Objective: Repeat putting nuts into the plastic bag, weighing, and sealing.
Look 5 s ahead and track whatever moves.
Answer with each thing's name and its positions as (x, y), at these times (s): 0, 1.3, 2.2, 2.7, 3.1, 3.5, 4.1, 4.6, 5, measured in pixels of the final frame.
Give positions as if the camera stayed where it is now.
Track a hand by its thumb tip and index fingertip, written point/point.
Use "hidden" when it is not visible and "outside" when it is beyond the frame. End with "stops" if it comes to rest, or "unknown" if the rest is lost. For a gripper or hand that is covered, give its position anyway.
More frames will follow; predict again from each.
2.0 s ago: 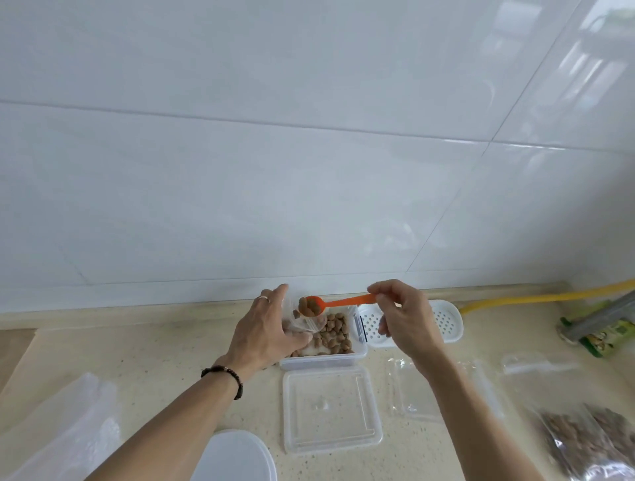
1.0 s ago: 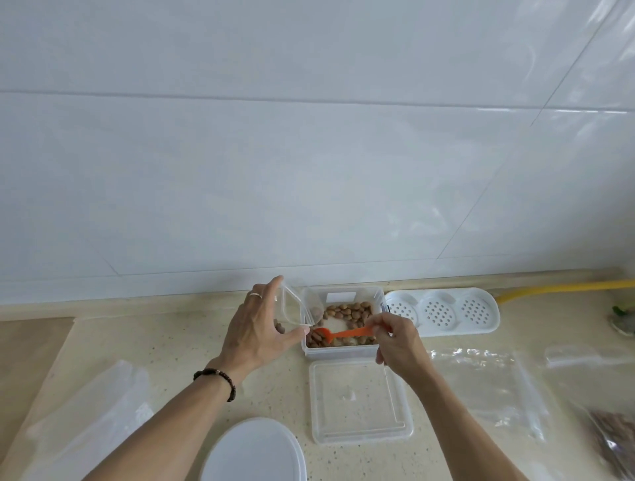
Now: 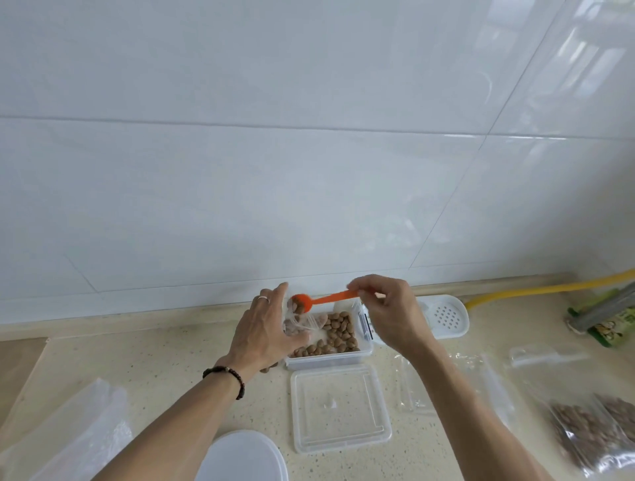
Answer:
orange plastic spoon: (332, 298) (335, 346) (323, 308) (355, 296) (434, 401) outside outside stops
clear zip bag for nuts: (297, 323) (274, 328) (288, 326) (301, 326) (349, 371) (410, 469) outside (312, 476) (264, 472)
left hand: (313, 331)/(284, 279) (285, 339)/(263, 288) (300, 329)/(276, 283) (309, 326)/(278, 275) (368, 396)/(338, 316) outside/(409, 399) outside/(416, 398) (278, 444)/(280, 457) (229, 449)/(232, 438)
right hand: (365, 288)/(349, 288) (364, 345)/(349, 341) (349, 303)/(334, 304) (401, 306)/(385, 294) (484, 449)/(469, 423) outside (460, 474)/outside (382, 445)/(378, 429) (328, 466)/(325, 458)

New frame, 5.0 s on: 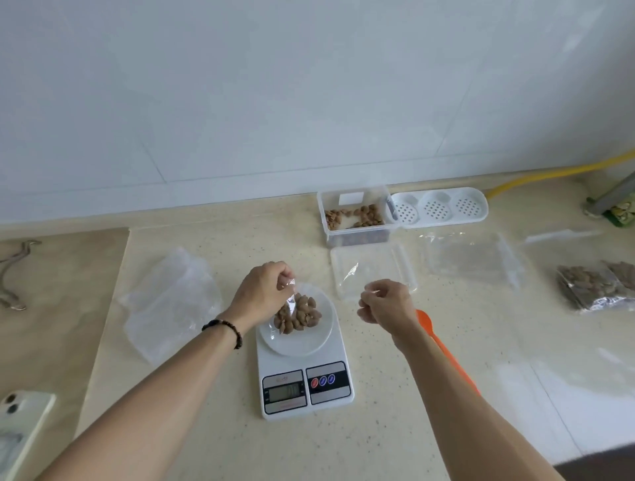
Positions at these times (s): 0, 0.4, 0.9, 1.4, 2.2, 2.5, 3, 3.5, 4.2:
clear zip bag for nuts: (317, 305) (303, 309) (303, 309) (303, 309) (328, 294) (324, 255) (333, 250) (368, 237) (439, 236)
left hand: (291, 286)/(291, 280) (275, 302)/(267, 281) (264, 334)/(250, 304) (270, 326)/(255, 292) (350, 253)/(346, 248) (324, 208)/(325, 226) (337, 179)/(333, 199) (394, 168)/(381, 187) (456, 166)/(456, 179)
right hand: (368, 297)/(365, 293) (353, 281)/(366, 260) (323, 297)/(333, 267) (330, 287)/(341, 260) (377, 293)/(373, 298) (365, 246)/(363, 258) (384, 208)/(388, 227) (411, 186)/(411, 195) (502, 180)/(499, 201)

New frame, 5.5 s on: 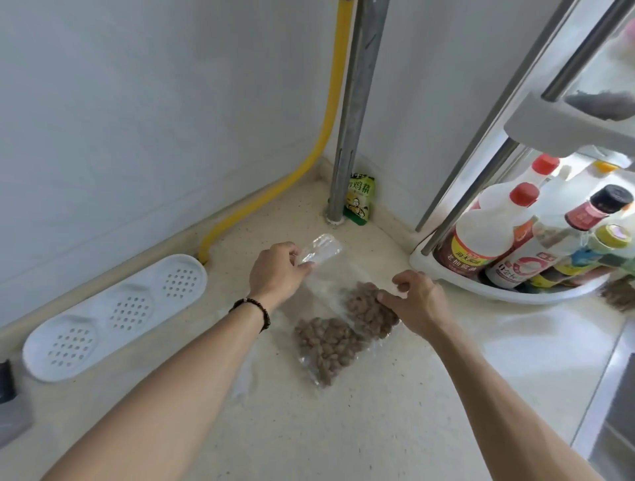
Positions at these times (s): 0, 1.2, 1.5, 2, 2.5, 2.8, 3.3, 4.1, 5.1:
clear zip bag for nuts: (354, 293) (382, 263) stops
clear zip bag for nuts: hidden (174, 377) (49, 435) outside outside stops
left hand: (312, 261)/(300, 260) (120, 366)/(140, 346) outside outside outside outside outside outside outside
right hand: (380, 292)/(395, 280) (209, 327)/(228, 286) (113, 372)/(122, 343) outside outside outside outside outside outside

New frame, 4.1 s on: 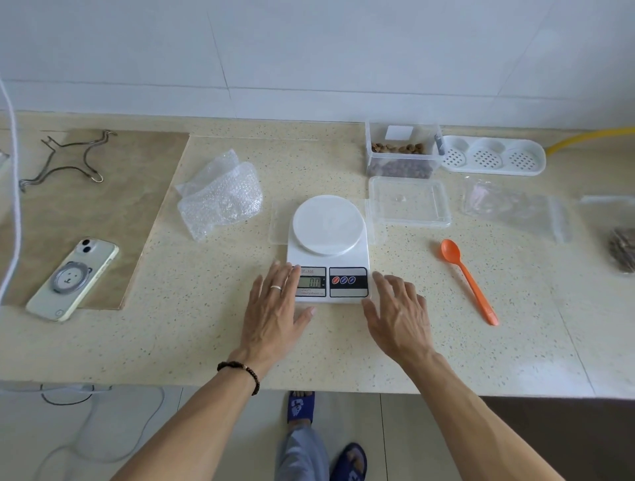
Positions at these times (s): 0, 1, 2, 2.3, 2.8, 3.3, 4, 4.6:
orange plastic spoon: (470, 281) (440, 229) (415, 122) (433, 100) (436, 99) (429, 133) (445, 123) (410, 147)
clear zip bag for nuts: (325, 222) (325, 222) (383, 155) (386, 139) (404, 131) (367, 128) (363, 136) (365, 134)
left hand: (313, 303)/(293, 264) (367, 223)/(362, 200) (360, 136)/(373, 147) (350, 122)/(360, 133) (413, 151)/(410, 89) (380, 142)/(363, 103) (376, 147)/(360, 109) (375, 145)/(360, 108)
right hand: (365, 298)/(375, 272) (444, 248)/(440, 242) (411, 155)/(406, 151) (426, 139)/(420, 133) (419, 131)/(414, 129) (455, 139)/(441, 139) (461, 117)/(458, 116) (430, 140)/(425, 136)

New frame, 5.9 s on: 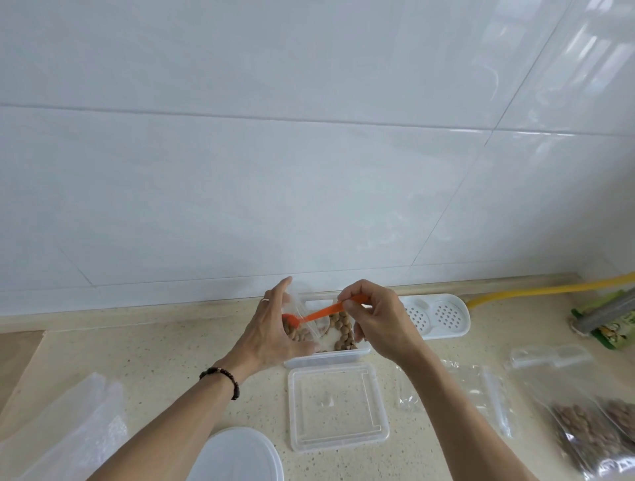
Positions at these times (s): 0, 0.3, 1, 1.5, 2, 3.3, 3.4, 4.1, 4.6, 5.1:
orange plastic spoon: (322, 312) (331, 300) (329, 332) (332, 333) (362, 299) (327, 343) (328, 343) (349, 298) (350, 292) (318, 321)
clear zip bag for nuts: (298, 325) (296, 327) (278, 330) (279, 328) (298, 320) (279, 327) (279, 327) (292, 318) (286, 318) (277, 325)
left hand: (322, 345)/(291, 276) (316, 340)/(284, 280) (293, 354)/(273, 289) (293, 349)/(272, 288) (304, 337)/(292, 299) (295, 347)/(268, 292) (294, 346)/(269, 290) (302, 333)/(285, 285) (298, 331)/(274, 284) (292, 345)/(270, 291)
right hand: (348, 300)/(343, 303) (354, 294)/(346, 295) (355, 330)/(344, 333) (364, 335)/(354, 327) (401, 304)/(392, 295) (355, 339)/(341, 336) (356, 341)/(344, 336) (388, 299)/(375, 293) (381, 291)/(366, 289) (342, 320)/(332, 323)

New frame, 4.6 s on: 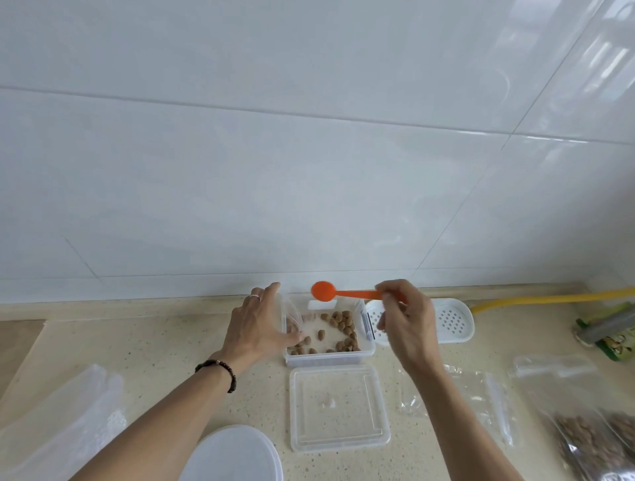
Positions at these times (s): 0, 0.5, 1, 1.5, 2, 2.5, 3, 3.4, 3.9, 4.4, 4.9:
orange plastic spoon: (357, 294) (322, 321) (327, 340) (351, 323) (334, 304) (342, 289) (408, 378) outside outside stops
clear zip bag for nuts: (290, 317) (280, 324) (277, 325) (282, 323) (294, 321) (291, 311) (318, 356) (379, 480) outside outside outside
left hand: (302, 331)/(279, 282) (295, 345)/(274, 289) (297, 347)/(273, 288) (297, 342)/(278, 286) (306, 334)/(288, 278) (305, 325)/(277, 271) (338, 382)/(312, 298) outside/(380, 396) outside/(391, 407) (269, 460)/(265, 473) (219, 446)/(226, 435)
right hand: (389, 293)/(374, 291) (346, 321)/(336, 324) (357, 331)/(344, 331) (382, 329)/(373, 321) (368, 300)/(354, 299) (380, 294)/(367, 288) (434, 402)/(436, 391) outside outside (393, 433)/(377, 437) (327, 467)/(338, 444)

